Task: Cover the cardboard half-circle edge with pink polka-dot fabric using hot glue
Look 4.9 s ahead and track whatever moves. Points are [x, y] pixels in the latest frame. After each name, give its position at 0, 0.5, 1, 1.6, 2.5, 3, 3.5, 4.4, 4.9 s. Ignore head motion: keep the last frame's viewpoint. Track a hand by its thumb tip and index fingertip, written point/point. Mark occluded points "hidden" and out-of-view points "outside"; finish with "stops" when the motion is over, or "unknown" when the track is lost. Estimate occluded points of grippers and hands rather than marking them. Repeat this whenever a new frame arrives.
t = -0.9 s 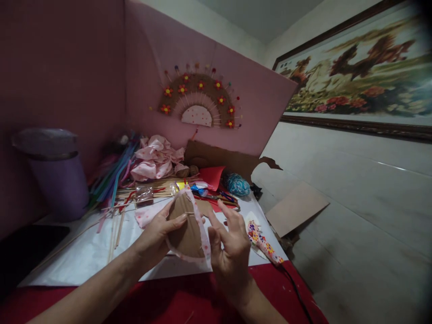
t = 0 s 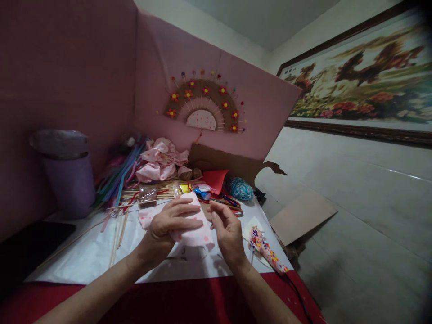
cardboard half-circle with pink polka-dot fabric: [192, 224] [205, 227] [191, 246] [188, 259] [202, 232] [191, 218] [188, 215] [193, 226] [198, 240]
left hand: [194, 226]/[201, 226] [187, 217]/[197, 216] [192, 220]/[184, 225] [193, 221]/[184, 227] [203, 253]/[221, 250] [194, 218]/[191, 210] [182, 206]/[178, 200] [189, 213]/[185, 209] [197, 223]/[195, 220]
right hand: [211, 212]/[207, 203] [212, 217]/[209, 219] [198, 234]/[197, 237] [191, 247]/[194, 249] [210, 225]/[206, 226] [204, 227]/[198, 226] [187, 266]/[197, 273] [222, 217]/[220, 225] [217, 218]/[212, 232]

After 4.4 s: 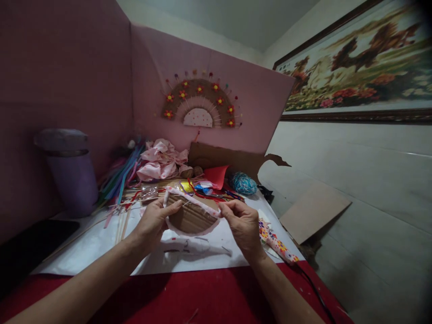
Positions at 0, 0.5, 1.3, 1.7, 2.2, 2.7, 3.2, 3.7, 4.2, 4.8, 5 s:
cardboard half-circle with pink polka-dot fabric: [192, 214] [197, 228] [196, 243] [193, 231] [190, 224] [187, 226] [190, 262] [191, 245] stops
left hand: [187, 201]/[184, 200] [194, 210]/[194, 209] [197, 222]/[197, 223] [193, 213]/[193, 212] [189, 207]/[186, 205] [188, 208]/[185, 206] [204, 235]/[205, 225] [190, 204]/[203, 221] [184, 200]/[208, 209] [200, 232]/[209, 212] [199, 234]/[210, 212]
right hand: [220, 203]/[219, 212] [215, 205]/[212, 221] [199, 221]/[204, 233] [210, 207]/[216, 233] [207, 210]/[213, 234] [205, 216]/[204, 233] [200, 221]/[201, 230] [213, 211]/[212, 218] [208, 210]/[205, 215] [216, 206]/[214, 214] [216, 206]/[215, 214]

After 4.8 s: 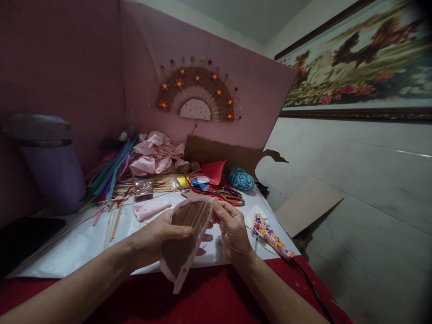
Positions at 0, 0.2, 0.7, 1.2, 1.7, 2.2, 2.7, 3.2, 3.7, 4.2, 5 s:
cardboard half-circle with pink polka-dot fabric: [186, 241] [186, 242] [185, 245] [186, 240] [186, 238] [186, 239] [186, 242] [186, 243] [184, 244] [185, 246] [188, 253]
floral-patterned hot glue gun: [269, 236] [269, 236] [269, 236] [269, 236] [267, 232] [269, 231] [272, 230] [263, 228] [274, 222] [281, 219] [259, 225]
left hand: [196, 231]/[206, 209] [196, 233]/[207, 209] [198, 227]/[206, 210] [197, 225]/[204, 207] [198, 222]/[203, 205] [198, 224]/[203, 207] [199, 224]/[205, 208] [198, 225]/[204, 208] [199, 228]/[205, 209] [199, 229]/[205, 211] [202, 238]/[211, 216]
right hand: [214, 202]/[211, 212] [213, 203]/[212, 211] [213, 202]/[210, 212] [254, 192]/[250, 188] [265, 243]/[265, 230] [269, 241]/[269, 234] [273, 234]/[275, 229] [263, 237]/[264, 229] [267, 222]/[270, 221] [275, 218]/[274, 220] [245, 239]/[251, 251]

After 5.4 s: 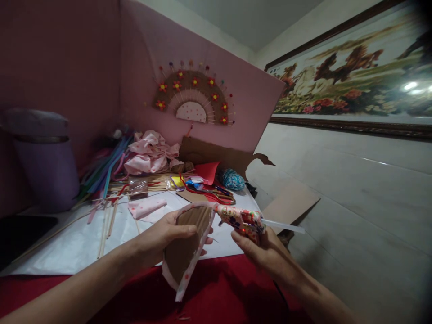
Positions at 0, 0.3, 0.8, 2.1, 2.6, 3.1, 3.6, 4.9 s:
floral-patterned hot glue gun: [244, 222] [244, 224] [244, 222] [247, 224] [244, 223] [241, 224] [237, 224] [231, 225]
right hand: [233, 231]/[243, 243] [233, 234]/[237, 243] [232, 231]/[240, 242] [233, 236]/[243, 248] [232, 235]/[244, 244] [229, 236]/[242, 245] [226, 236]/[233, 245] [216, 234]/[216, 237]

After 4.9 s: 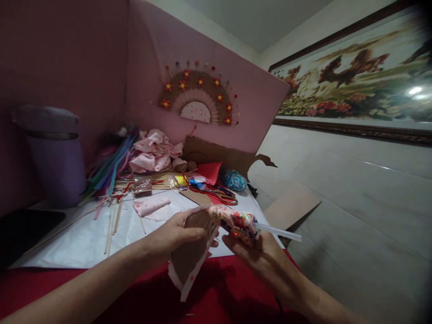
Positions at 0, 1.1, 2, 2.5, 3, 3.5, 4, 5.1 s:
cardboard half-circle with pink polka-dot fabric: [192, 248] [191, 247] [191, 247] [190, 248] [192, 247] [184, 221] [186, 226] [190, 237]
floral-patterned hot glue gun: [237, 224] [240, 221] [235, 224] [231, 223] [270, 214] [249, 219] [256, 229] [264, 235]
left hand: [209, 233]/[215, 216] [208, 231]/[215, 211] [209, 234]/[214, 217] [211, 234]/[216, 215] [206, 230]/[210, 209] [196, 207]/[195, 194] [199, 212]/[201, 199] [199, 225]/[213, 211]
right hand: [223, 233]/[222, 236] [226, 231]/[242, 245] [221, 233]/[240, 249] [216, 237]/[226, 249] [250, 220]/[239, 221] [249, 220]/[246, 217] [260, 231]/[261, 226] [221, 201]/[220, 206]

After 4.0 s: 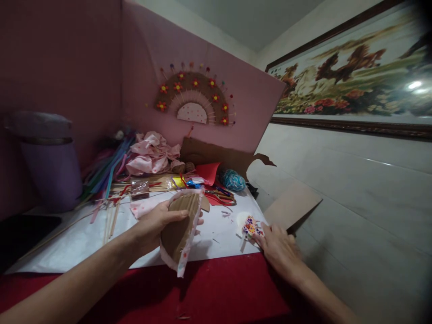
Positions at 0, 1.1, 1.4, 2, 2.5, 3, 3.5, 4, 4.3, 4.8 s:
cardboard half-circle with pink polka-dot fabric: [180, 228] [184, 239] [184, 242] [183, 245] [182, 247] [181, 248] [180, 243] [181, 247] [181, 249] [182, 254]
floral-patterned hot glue gun: [254, 229] [257, 236] [260, 241] stops
left hand: [193, 214]/[196, 201] [193, 227]/[207, 212] [193, 229]/[208, 217] [195, 231]/[208, 221] [195, 233]/[210, 222] [195, 228]/[207, 215] [193, 224]/[205, 212] [193, 229]/[207, 215] [194, 230]/[209, 218] [195, 246]/[215, 225]
right hand: [257, 231]/[259, 226] [215, 202]/[214, 207] [213, 203]/[215, 211] [215, 208]/[216, 214] [225, 214]/[215, 218] [226, 221]/[208, 215] [229, 214]/[219, 203] [215, 204]/[214, 226] [214, 208]/[213, 229] [209, 212]/[210, 233]

